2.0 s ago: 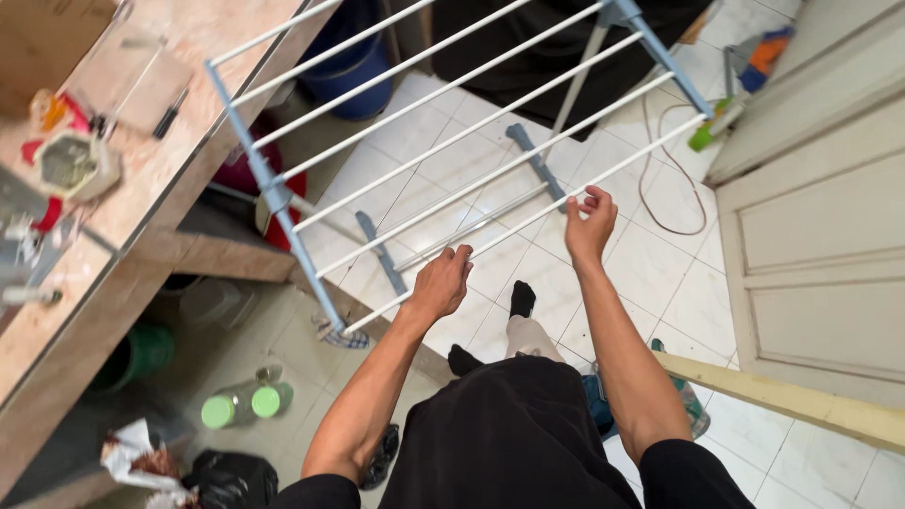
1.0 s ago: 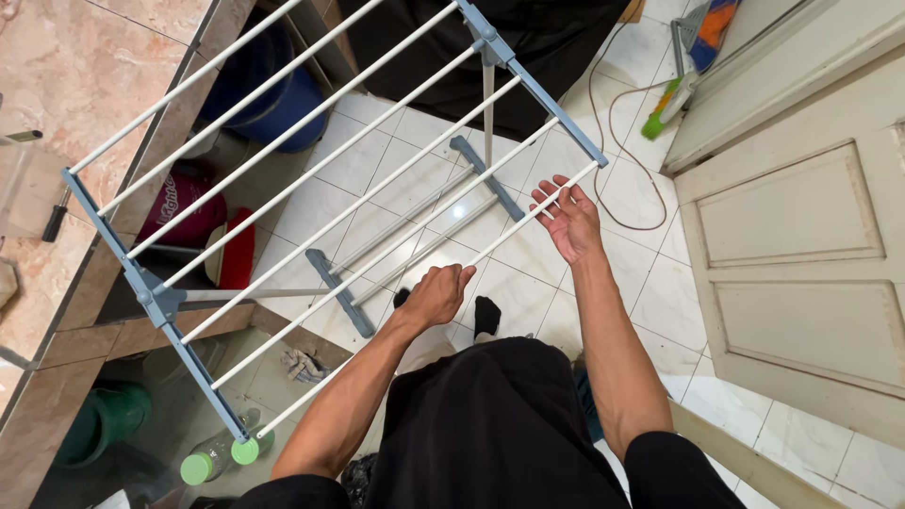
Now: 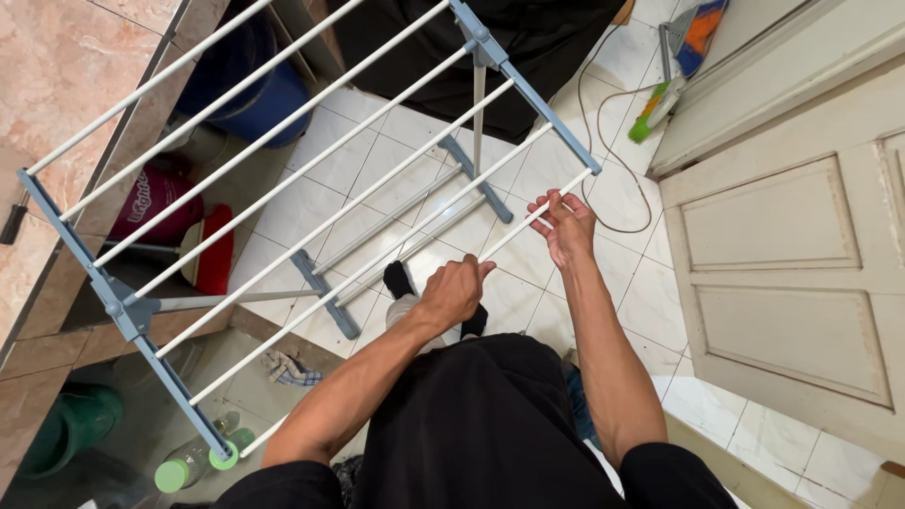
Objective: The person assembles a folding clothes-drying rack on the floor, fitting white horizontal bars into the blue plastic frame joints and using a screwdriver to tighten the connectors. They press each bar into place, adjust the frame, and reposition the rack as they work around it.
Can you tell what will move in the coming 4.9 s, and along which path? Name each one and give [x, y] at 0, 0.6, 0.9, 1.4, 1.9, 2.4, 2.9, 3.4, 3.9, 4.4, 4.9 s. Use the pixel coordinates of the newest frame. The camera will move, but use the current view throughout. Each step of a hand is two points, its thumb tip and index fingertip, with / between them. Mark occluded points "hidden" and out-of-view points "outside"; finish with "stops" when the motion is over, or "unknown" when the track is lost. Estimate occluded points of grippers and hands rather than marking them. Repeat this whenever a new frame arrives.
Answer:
white and blue drying rack: [318, 191] [318, 191] [318, 191] [323, 189] [324, 187] [314, 182] [296, 174] [261, 153] [252, 109] [234, 68] [240, 58]
white rack bar: [424, 305] [429, 306] [422, 306] [416, 313] [419, 309] [423, 308] [440, 275] [426, 251] [432, 182] [410, 144] [367, 144]
left hand: [491, 266]/[469, 279] [487, 248]/[475, 281] [491, 266]/[473, 266] [483, 246]/[461, 272] [509, 254]/[480, 271] [513, 258]/[492, 255] [505, 236]/[484, 238] [490, 195]/[473, 198] [479, 115]/[467, 128] [457, 68]/[441, 73] [433, 45]/[438, 70]
right hand: [553, 190]/[548, 192] [560, 189]/[545, 192] [561, 179]/[599, 163] [566, 177]/[591, 163] [572, 173]/[592, 162] [575, 170]/[588, 162] [543, 151]/[564, 131] [509, 107]/[530, 85] [484, 38]/[500, 16] outside outside

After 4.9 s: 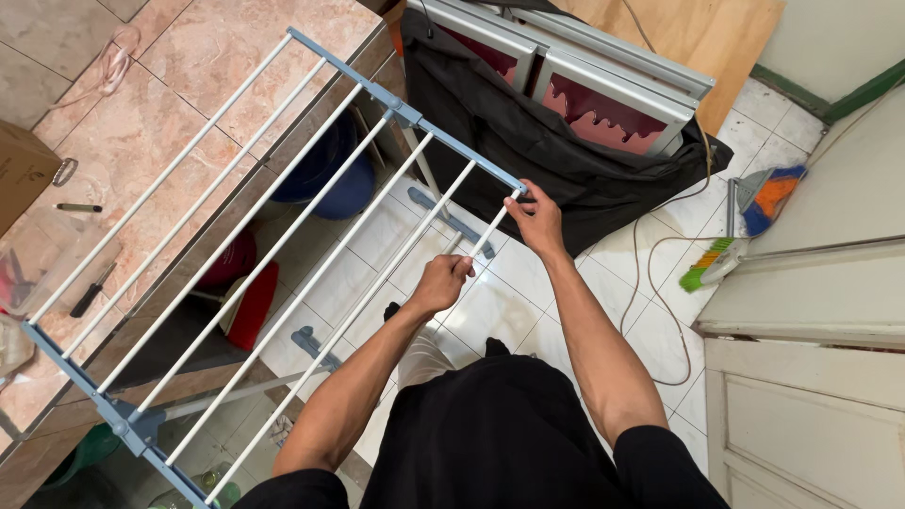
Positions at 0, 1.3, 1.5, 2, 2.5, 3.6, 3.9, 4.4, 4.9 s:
white rack bar: [382, 336] [394, 344] [394, 348] [391, 351] [390, 352] [391, 351] [394, 354] stops
left hand: [470, 258]/[470, 276] [468, 254]/[472, 268] [470, 261]/[466, 260] [480, 251]/[474, 269] [489, 248]/[476, 267] [504, 257]/[484, 263] [502, 247]/[481, 261] [508, 256]/[490, 261] [512, 261]/[499, 259]
right hand: [507, 201]/[524, 180] [499, 213]/[518, 200] [512, 199]/[541, 164] [517, 205]/[533, 179] [526, 196]/[532, 186] [541, 195]/[536, 190] [541, 201]/[537, 196] stops

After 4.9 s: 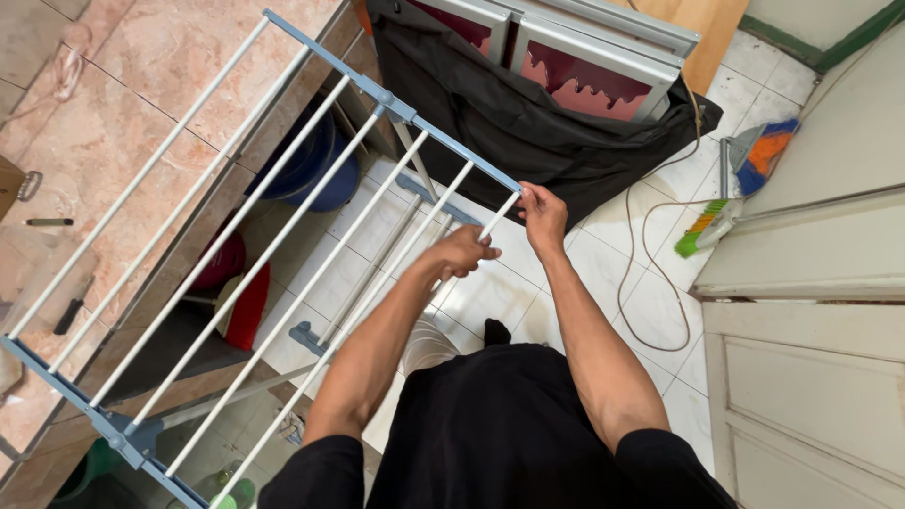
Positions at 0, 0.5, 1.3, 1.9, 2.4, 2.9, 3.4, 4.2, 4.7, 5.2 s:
white rack bar: [396, 353] [409, 353] [413, 350] [414, 346] [414, 343] [413, 341] [424, 338] [422, 302] [389, 269] [346, 292]
left hand: [501, 251]/[488, 249] [502, 254]/[491, 243] [516, 242]/[496, 245] [516, 233]/[493, 235] [513, 237]/[495, 239] [510, 240]/[497, 232] [522, 238]/[506, 229] [507, 206]/[484, 205] [403, 162]/[382, 177] [304, 197]/[306, 177]
right hand: [525, 189]/[520, 184] [524, 189]/[520, 184] [523, 190]/[519, 185] [522, 189]/[517, 185] [522, 189]/[516, 184] [523, 191]/[519, 185] [525, 190]/[521, 183] [490, 232]/[515, 203] [403, 338]/[397, 341] [379, 339]/[378, 351]

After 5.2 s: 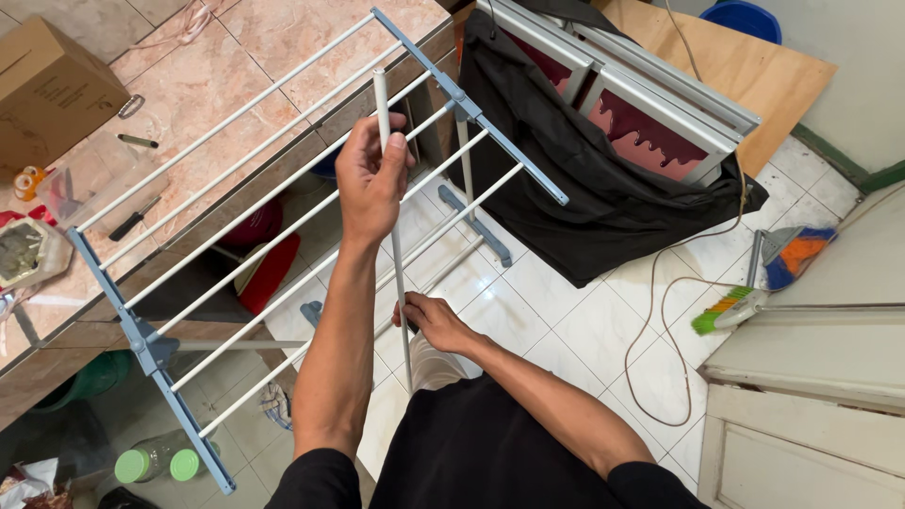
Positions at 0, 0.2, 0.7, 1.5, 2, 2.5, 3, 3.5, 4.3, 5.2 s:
white and blue drying rack: [311, 226] [311, 226] [311, 226] [311, 226] [311, 226] [311, 226] [329, 220] [343, 220] [393, 235] [394, 232]
white rack bar: [396, 243] [390, 240] [368, 217] [430, 329] [367, 423] [244, 460] [236, 393] [215, 372] [224, 378] [164, 432]
left hand: [401, 135]/[404, 123] [383, 138]/[383, 117] [371, 196]/[372, 190] [398, 336]/[385, 343] [339, 436]/[341, 436] [235, 503]/[234, 493] [231, 437]/[191, 423] [203, 429]/[177, 401] [199, 415]/[176, 386] [101, 506]/[97, 490]
right hand: [404, 304]/[398, 316] [403, 300]/[398, 310] [444, 275]/[443, 274] [443, 332]/[439, 323] [380, 418]/[379, 409] [361, 395]/[358, 380] [366, 322]/[365, 310] [360, 332]/[363, 319] [356, 364]/[365, 347] [183, 424]/[185, 413]

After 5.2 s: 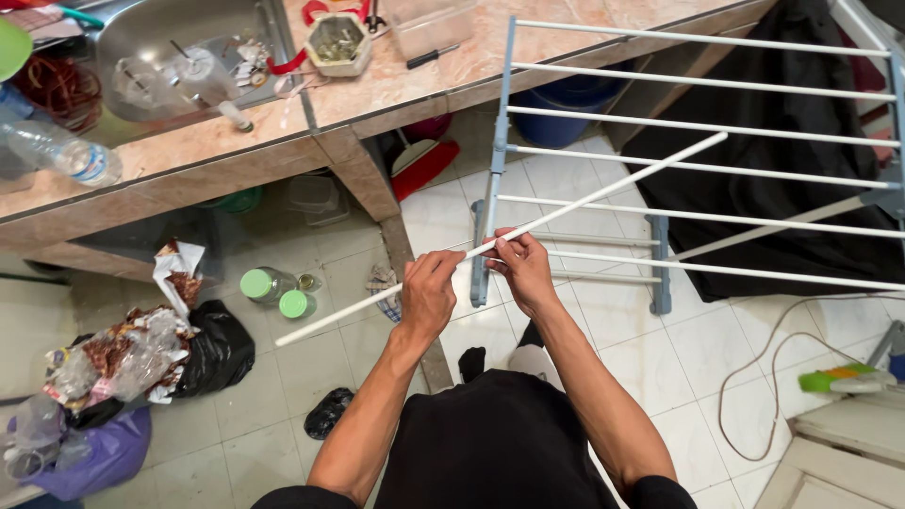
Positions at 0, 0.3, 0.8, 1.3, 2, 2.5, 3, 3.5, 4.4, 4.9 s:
white rack bar: [505, 238] [502, 220] [520, 153] [496, 31] outside outside outside outside outside outside
left hand: [450, 271]/[463, 255] [426, 263]/[423, 250] [398, 250]/[397, 242] [397, 169]/[406, 179] [410, 106]/[415, 98] [405, 25]/[417, 3] outside outside outside outside
right hand: [502, 241]/[498, 234] [490, 227]/[488, 221] [480, 186]/[478, 174] [435, 138]/[444, 113] [418, 105]/[437, 84] [427, 32]/[431, 30] outside outside outside outside

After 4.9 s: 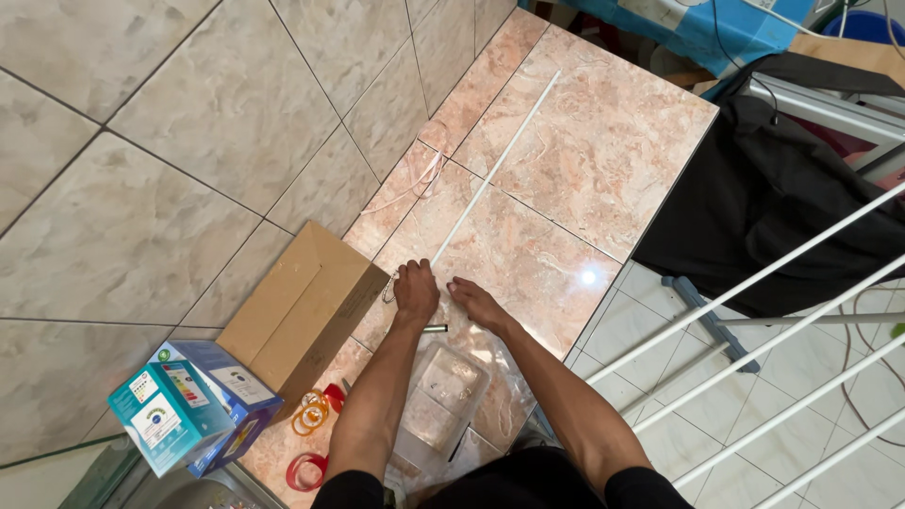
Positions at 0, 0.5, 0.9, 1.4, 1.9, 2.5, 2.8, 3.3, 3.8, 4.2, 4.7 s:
white and blue drying rack: [778, 375] [778, 375] [778, 375] [805, 394] [776, 389] [777, 352] [774, 360] [722, 380] [700, 401] [679, 403] [612, 393]
white rack bar: [484, 185] [475, 210] stops
left hand: [433, 278]/[426, 270] [480, 319]/[477, 300] [582, 399]/[573, 366] [645, 452]/[644, 407] [613, 445]/[619, 399] outside/[719, 495] outside outside outside outside [871, 400]/[821, 373]
right hand: [451, 286]/[454, 279] [494, 301]/[480, 294] [619, 372]/[613, 358] [653, 417]/[658, 387] [690, 451]/[696, 416] [754, 495]/[743, 474] [762, 505]/[749, 481] outside outside outside outside

